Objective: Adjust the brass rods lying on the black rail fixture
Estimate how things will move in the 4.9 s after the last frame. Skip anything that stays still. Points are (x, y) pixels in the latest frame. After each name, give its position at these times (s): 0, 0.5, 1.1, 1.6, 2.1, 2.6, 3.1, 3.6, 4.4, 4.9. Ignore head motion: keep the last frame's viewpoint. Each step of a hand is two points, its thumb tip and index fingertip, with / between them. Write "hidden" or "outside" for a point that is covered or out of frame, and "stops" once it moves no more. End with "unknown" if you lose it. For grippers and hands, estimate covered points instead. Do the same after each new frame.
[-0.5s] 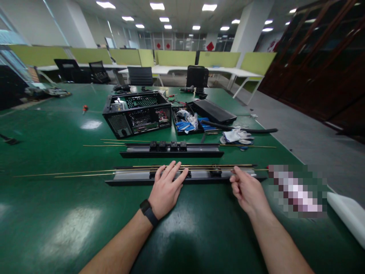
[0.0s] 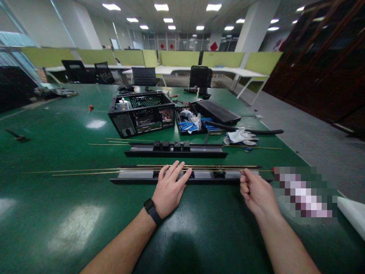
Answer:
long thin brass rod: (176, 170) (172, 170) (165, 170) (168, 170) (170, 169) (173, 170) (178, 170) (175, 170) stops
right hand: (241, 166)/(242, 173) (233, 168)/(235, 175) (231, 167)/(231, 176) (233, 167)/(234, 173) (249, 165)/(250, 173) (251, 164)/(251, 172) (246, 162)/(245, 170) (236, 165)/(238, 173) (242, 165)/(243, 173) (241, 164)/(242, 172)

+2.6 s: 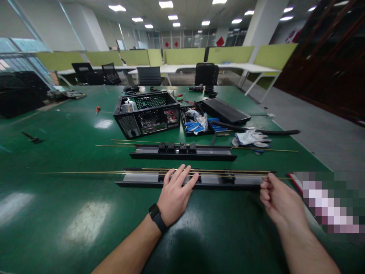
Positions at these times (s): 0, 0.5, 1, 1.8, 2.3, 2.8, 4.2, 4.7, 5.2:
long thin brass rod: (179, 174) (184, 174) (181, 174) (178, 174) (178, 174) (178, 174) (175, 174) (179, 173) (192, 174)
right hand: (265, 170)/(265, 179) (259, 169)/(258, 177) (249, 171)/(250, 180) (255, 171)/(256, 180) (254, 171)/(254, 179) (254, 171)/(255, 179) (255, 173)/(256, 180) (260, 172)/(260, 180) (263, 172)/(263, 179)

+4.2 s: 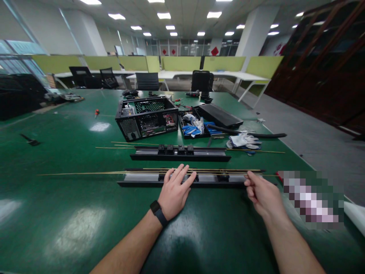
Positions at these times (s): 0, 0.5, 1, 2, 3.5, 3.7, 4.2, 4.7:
long thin brass rod: (175, 173) (178, 172) (190, 173) (195, 172) (188, 174) (187, 174) (182, 174) (179, 173)
right hand: (246, 170)/(248, 176) (250, 169)/(251, 176) (253, 169)/(253, 176) (251, 168)/(251, 176) (240, 171)/(240, 176) (238, 170)/(239, 178) (241, 170)/(241, 178) (245, 169)/(246, 176)

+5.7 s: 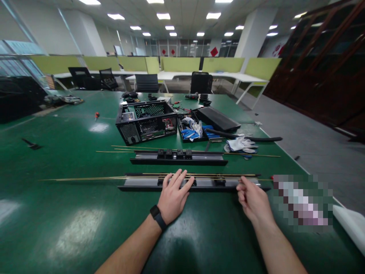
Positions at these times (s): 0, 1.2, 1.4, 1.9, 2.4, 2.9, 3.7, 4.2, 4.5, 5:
long thin brass rod: (172, 178) (161, 177) (156, 178) (151, 178) (148, 178) (147, 179) (151, 178) (156, 178) (161, 177) (167, 177)
right hand: (240, 174)/(241, 182) (241, 175)/(241, 182) (235, 176)/(236, 183) (233, 177)/(232, 182) (235, 177)/(234, 182) (233, 178)/(237, 185) (235, 176)/(237, 183) (237, 176)/(238, 182) (243, 174)/(242, 182) (238, 176)/(237, 182)

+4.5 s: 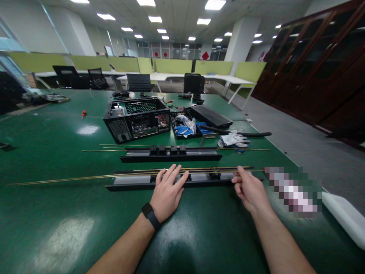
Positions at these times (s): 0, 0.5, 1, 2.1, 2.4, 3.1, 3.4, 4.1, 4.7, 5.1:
long thin brass rod: (154, 174) (160, 173) (170, 172) (176, 173) (181, 173) (199, 173) (207, 172) (216, 171) (223, 172) (218, 171)
right hand: (237, 165)/(236, 173) (233, 166)/(232, 173) (230, 167)/(231, 174) (234, 167)/(235, 174) (232, 167)/(233, 175) (241, 165)/(241, 173) (239, 166)/(240, 174) (244, 165)/(244, 173) (248, 167)/(251, 173) (242, 167)/(246, 174)

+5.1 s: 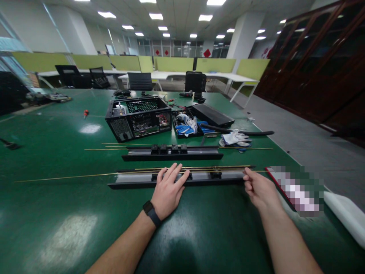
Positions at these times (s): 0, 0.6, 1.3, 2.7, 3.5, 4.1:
long thin brass rod: (219, 170) (212, 171) (206, 171) (174, 173) (159, 173) (155, 173)
right hand: (243, 166)/(247, 173) (235, 167)/(239, 174) (242, 166)/(242, 171) (240, 165)/(241, 171) (235, 166)/(237, 173) (230, 167)/(230, 174)

